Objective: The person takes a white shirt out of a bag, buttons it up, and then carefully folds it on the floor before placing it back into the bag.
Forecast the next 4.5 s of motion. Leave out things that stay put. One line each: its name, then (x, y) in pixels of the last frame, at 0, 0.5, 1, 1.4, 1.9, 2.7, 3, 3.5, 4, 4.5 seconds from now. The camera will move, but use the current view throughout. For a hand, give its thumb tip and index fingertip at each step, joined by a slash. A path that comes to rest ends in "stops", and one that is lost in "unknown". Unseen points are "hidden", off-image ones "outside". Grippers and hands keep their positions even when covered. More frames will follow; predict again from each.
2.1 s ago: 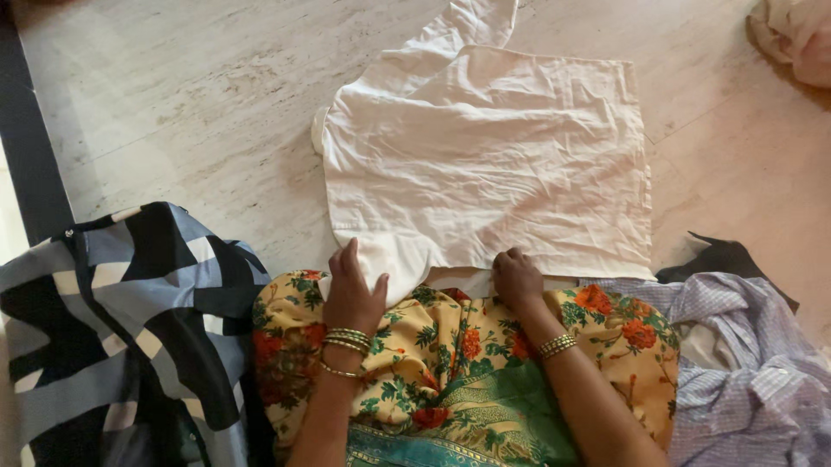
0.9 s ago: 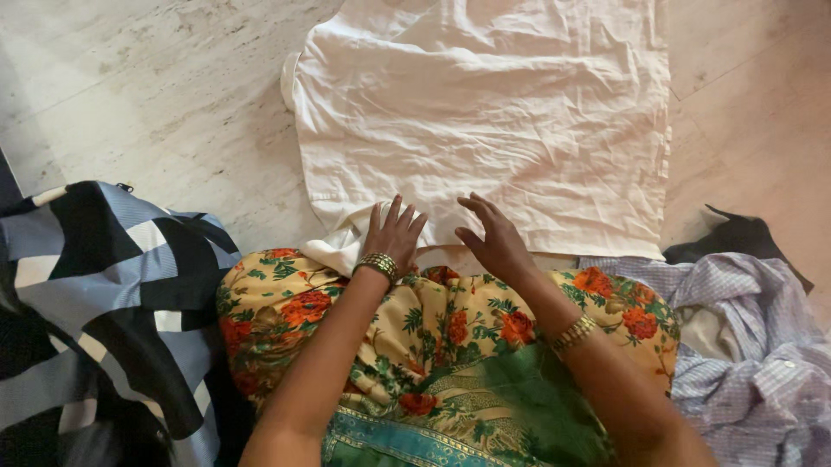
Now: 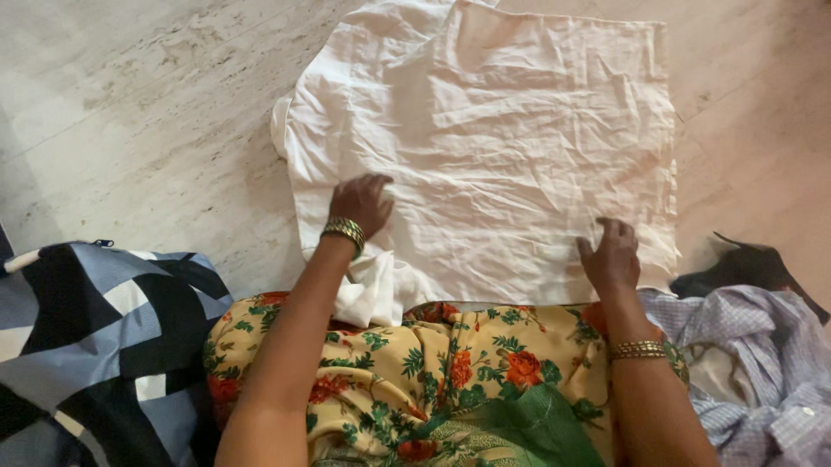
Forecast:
white long-sleeved shirt: (480, 158) (470, 151) (454, 150) (461, 152) (456, 150) (458, 150) (460, 154) (461, 159) (458, 154) (453, 156)
left hand: (388, 202)/(385, 185) (347, 146)/(306, 117) (426, 189)/(400, 144) (422, 219)/(389, 180) (414, 222)/(384, 186) stops
right hand: (576, 241)/(593, 224) (511, 207)/(545, 173) (512, 202)/(540, 171) (552, 195)/(588, 167) (559, 171)/(590, 153) (550, 156)/(574, 130) (409, 168)/(424, 130) (586, 115)/(624, 95) (461, 218)/(476, 177) (536, 185)/(569, 150)

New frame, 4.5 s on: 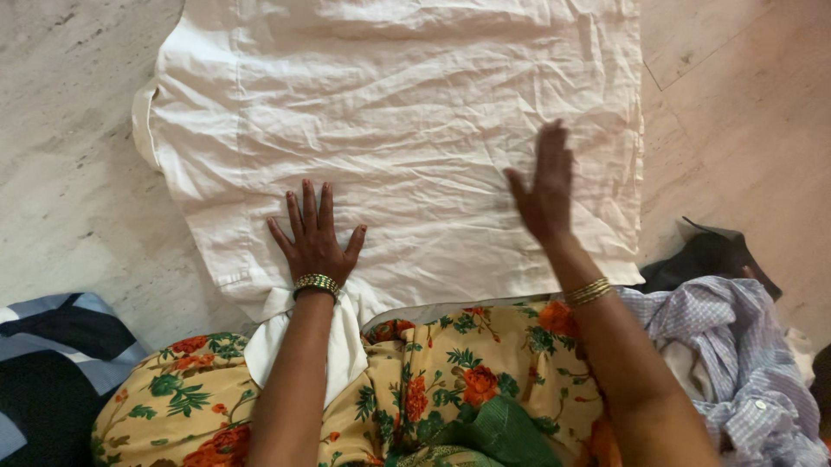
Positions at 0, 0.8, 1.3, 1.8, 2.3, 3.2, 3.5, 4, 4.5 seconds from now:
white long-sleeved shirt: (405, 140) (412, 140) (413, 138) (412, 134) (422, 139) (409, 119) (421, 118) (431, 142) (452, 152)
left hand: (363, 227)/(325, 186) (363, 224)/(324, 182) (360, 223)/(322, 181) (360, 220)/(321, 179) (347, 221)/(325, 179) (358, 218)/(322, 167) (339, 280)/(298, 229) (308, 323)/(296, 315) (304, 362)/(271, 312)
right hand: (507, 173)/(547, 132) (572, 146)/(626, 126) (400, 197)/(420, 145) (589, 149)/(653, 140) (328, 230)/(346, 173) (606, 181)/(650, 165) (630, 218)/(653, 228) (634, 249)/(648, 244) (662, 239)/(659, 233)

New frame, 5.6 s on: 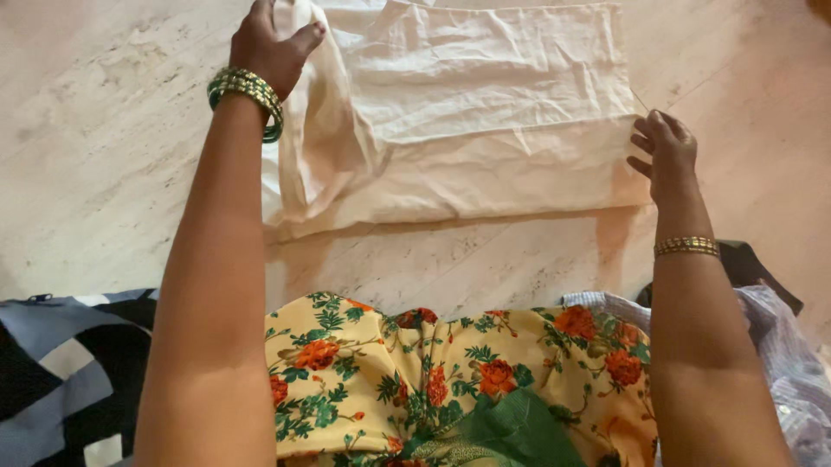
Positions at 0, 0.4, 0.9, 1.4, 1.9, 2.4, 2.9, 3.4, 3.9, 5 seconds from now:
white long-sleeved shirt: (448, 119) (425, 119) (433, 151) (432, 185) (435, 178) (427, 168) (427, 170) (429, 172) (430, 173) (420, 183)
left hand: (313, 32)/(284, 16) (280, 200)/(243, 166) (274, 277)/(260, 251) (294, 246)/(265, 237) (299, 209)/(291, 202) (275, 187)/(266, 183) (269, 179)/(254, 169) (407, 254)/(399, 209) stops
right hand: (651, 120)/(652, 116) (648, 188)/(671, 181) (642, 239)/(644, 241) (632, 222)/(652, 213) (628, 204)/(646, 193) (636, 186)/(647, 182) (632, 183)/(644, 177) (523, 192)/(553, 160) (419, 242)/(442, 201) (422, 177)/(458, 162)

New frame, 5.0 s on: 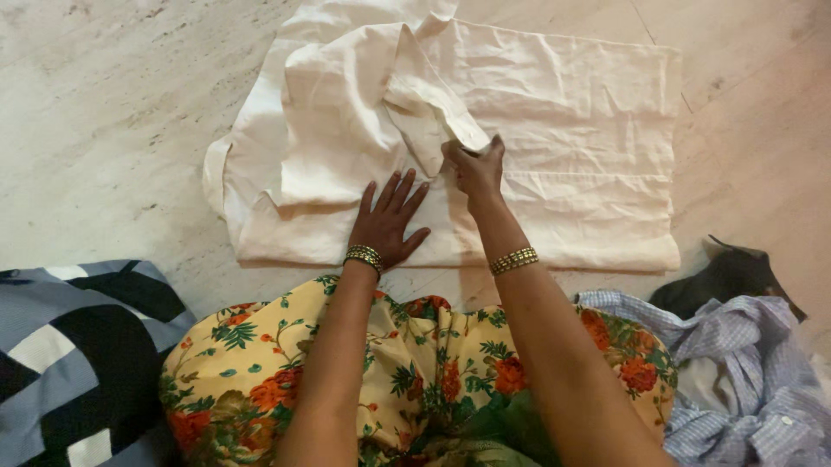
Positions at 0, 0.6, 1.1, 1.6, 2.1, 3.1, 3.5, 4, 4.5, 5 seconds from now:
white long-sleeved shirt: (448, 153) (448, 157) (453, 151) (456, 150) (454, 152) (457, 148) (464, 144) (457, 154) stops
left hand: (428, 231)/(424, 183) (429, 231)/(426, 184) (427, 231)/(411, 204) (418, 229)/(410, 209) (420, 237)/(413, 213) (396, 251)/(379, 224) (262, 238)/(242, 238) (306, 218)/(294, 209) (416, 209)/(419, 171) (427, 218)/(422, 173)
right hand: (450, 147)/(487, 134) (697, 172)/(699, 161) (693, 226)/(735, 199) (699, 230)/(664, 226) (665, 217)/(687, 215) (650, 224)/(670, 210) (656, 222)/(679, 210) (611, 206)/(638, 185) (403, 195)/(416, 160) (557, 204)/(593, 172)

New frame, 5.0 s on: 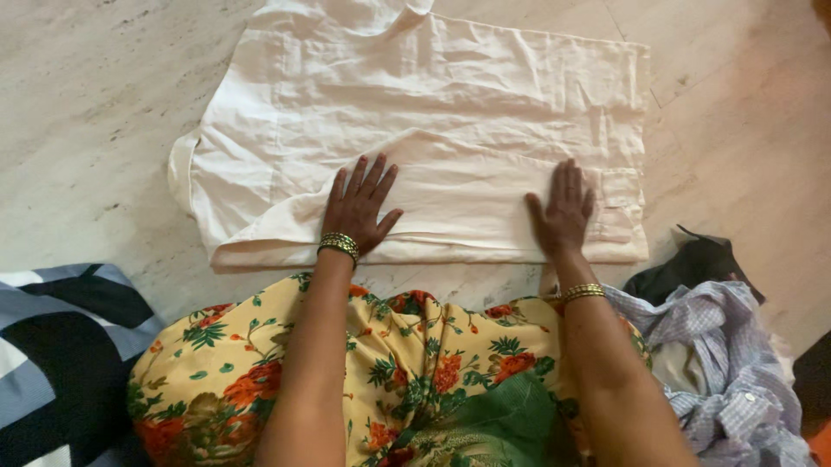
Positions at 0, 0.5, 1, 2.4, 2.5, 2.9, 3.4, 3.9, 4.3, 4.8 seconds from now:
white long-sleeved shirt: (422, 148) (426, 149) (428, 164) (433, 155) (430, 153) (429, 203) (430, 209) (432, 194) stops
left hand: (400, 211)/(394, 167) (399, 216)/(395, 171) (399, 229)/(397, 183) (274, 39)/(262, 30) (263, 78)/(256, 65) (294, 245)/(266, 223) (294, 258)/(274, 229) (252, 178)/(238, 168) (262, 202)/(245, 174) (259, 198)/(249, 183)
right hand: (527, 194)/(560, 162) (546, 195)/(583, 167) (546, 216)/(584, 184) (616, 98)/(614, 101) (628, 127)/(624, 133) (578, 248)/(588, 214) (621, 228)/(648, 213) (637, 225)/(660, 223) (621, 228)/(645, 226) (629, 226)/(651, 220)

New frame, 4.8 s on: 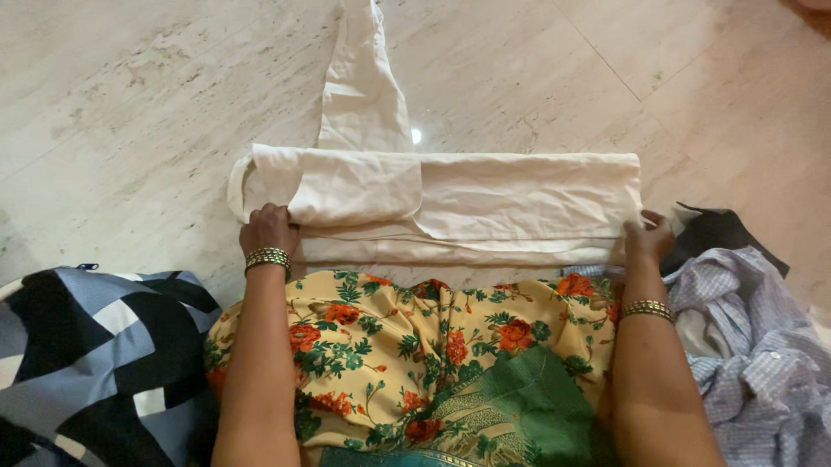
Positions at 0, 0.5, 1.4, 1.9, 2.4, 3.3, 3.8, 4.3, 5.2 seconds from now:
white long-sleeved shirt: (439, 208) (434, 204) (412, 209) (405, 202) (414, 214) (412, 209) (415, 213) (413, 210) (409, 206)
left hand: (293, 224)/(285, 213) (296, 212)/(287, 203) (303, 235)/(293, 217) (298, 227)/(301, 216) (300, 227)/(295, 220) (300, 220)/(296, 221) (329, 219)/(313, 209) (318, 213)/(310, 214) (369, 172)/(359, 177)
right hand: (627, 216)/(646, 207) (623, 214)/(641, 204) (501, 144)/(503, 130) (373, 71)/(374, 64) (563, 195)/(550, 196) (619, 211)/(621, 210) (584, 186)/(604, 173) (627, 197)/(627, 198) (606, 173)/(611, 178)

